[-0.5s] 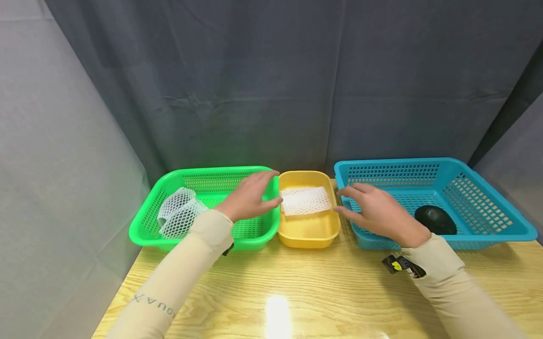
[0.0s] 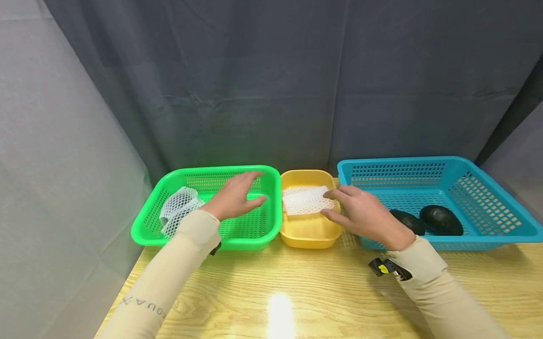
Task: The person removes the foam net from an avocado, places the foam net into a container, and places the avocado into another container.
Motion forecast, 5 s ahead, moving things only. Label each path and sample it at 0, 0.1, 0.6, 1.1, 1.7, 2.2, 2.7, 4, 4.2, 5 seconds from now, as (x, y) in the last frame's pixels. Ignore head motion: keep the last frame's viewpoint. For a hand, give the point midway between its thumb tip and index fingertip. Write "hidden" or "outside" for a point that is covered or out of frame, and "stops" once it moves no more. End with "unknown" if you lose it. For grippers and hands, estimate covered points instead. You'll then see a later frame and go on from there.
dark green avocado: (179, 221) (179, 221) (179, 221) (179, 221) (179, 221) (179, 221) (192, 217) stops
white foam net sleeve: (180, 219) (180, 219) (180, 219) (180, 219) (180, 219) (180, 219) (204, 213) (207, 217) stops
left hand: (273, 185) (269, 185) (246, 188) (230, 190) (212, 202) (203, 207) (206, 213) (209, 220) (209, 220) (210, 215)
right hand: (330, 205) (328, 206) (312, 210) (301, 212) (289, 217) (280, 223) (276, 226) stops

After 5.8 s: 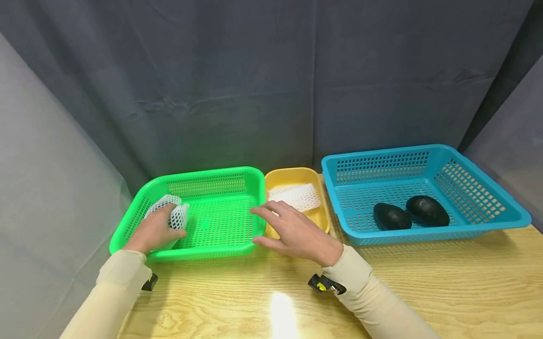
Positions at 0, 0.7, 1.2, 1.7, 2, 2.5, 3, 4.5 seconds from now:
dark green avocado: (173, 221) (172, 214) (179, 210) (190, 211) (197, 210) (204, 209) (209, 211) (240, 223)
white foam net sleeve: (177, 218) (176, 211) (184, 207) (193, 208) (200, 207) (207, 207) (212, 209) (243, 221)
left hand: (192, 217) (191, 209) (198, 206) (209, 206) (216, 205) (222, 205) (226, 205) (255, 216)
right hand: (261, 224) (260, 227) (270, 226) (280, 228) (285, 229) (290, 230) (295, 226) (300, 229)

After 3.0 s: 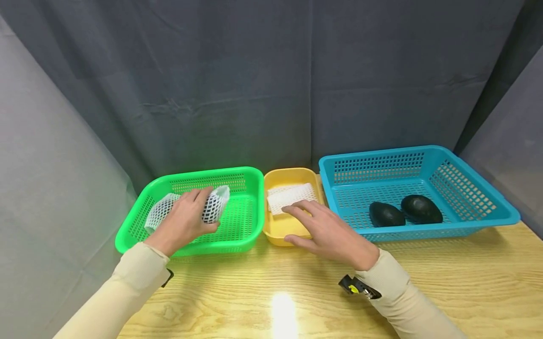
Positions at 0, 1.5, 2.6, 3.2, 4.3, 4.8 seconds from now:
dark green avocado: (210, 209) (239, 220) (268, 236) (281, 247) (294, 268) (295, 271)
white foam net sleeve: (213, 207) (242, 218) (271, 235) (284, 247) (294, 269) (295, 273)
left hand: (226, 203) (254, 213) (283, 230) (295, 243) (305, 262) (309, 267)
right hand: (292, 223) (296, 226) (305, 237) (312, 236) (311, 255) (310, 263)

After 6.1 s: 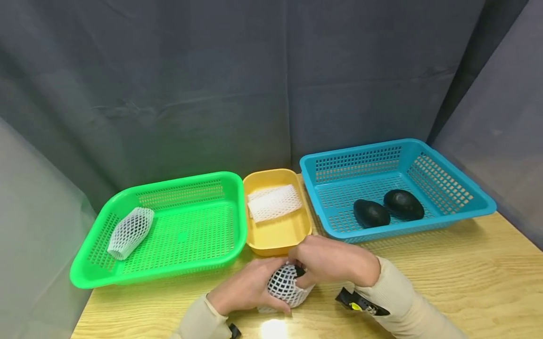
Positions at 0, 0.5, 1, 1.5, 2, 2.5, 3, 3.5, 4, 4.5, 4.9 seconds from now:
right hand: (307, 275) (306, 276) (304, 276) (305, 277) (305, 279) (304, 279) (302, 279) (297, 279) (297, 278) (299, 275) (305, 273)

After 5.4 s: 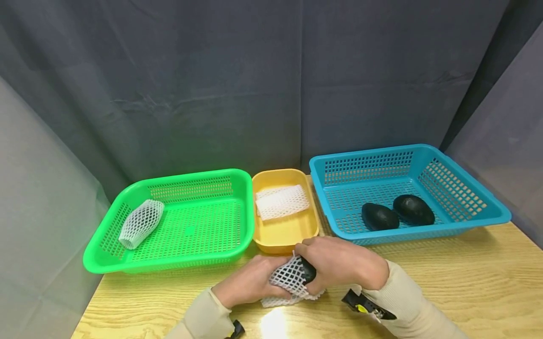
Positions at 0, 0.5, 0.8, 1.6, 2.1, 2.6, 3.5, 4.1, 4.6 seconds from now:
dark green avocado: (298, 272) (301, 271) (303, 269) (307, 266) (310, 262) (313, 256) (321, 236) (329, 218) (335, 209)
right hand: (312, 273) (310, 273) (313, 273) (314, 269) (314, 261) (318, 254) (325, 235) (331, 218) (336, 209)

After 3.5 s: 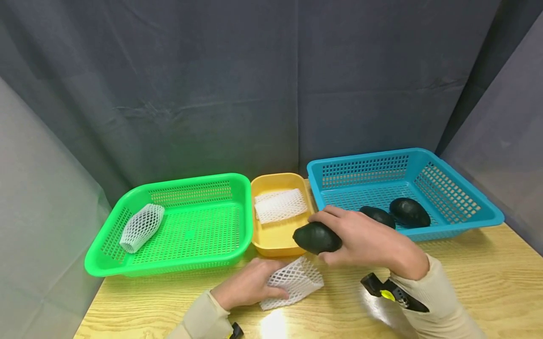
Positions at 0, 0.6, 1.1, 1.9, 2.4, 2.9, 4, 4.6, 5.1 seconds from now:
dark green avocado: (318, 238) (326, 221) (332, 211) (340, 205) (346, 203) (349, 203) (353, 206) (354, 209) (353, 212)
right hand: (322, 237) (327, 220) (333, 212) (340, 205) (347, 202) (348, 202) (352, 206) (355, 210) (356, 212)

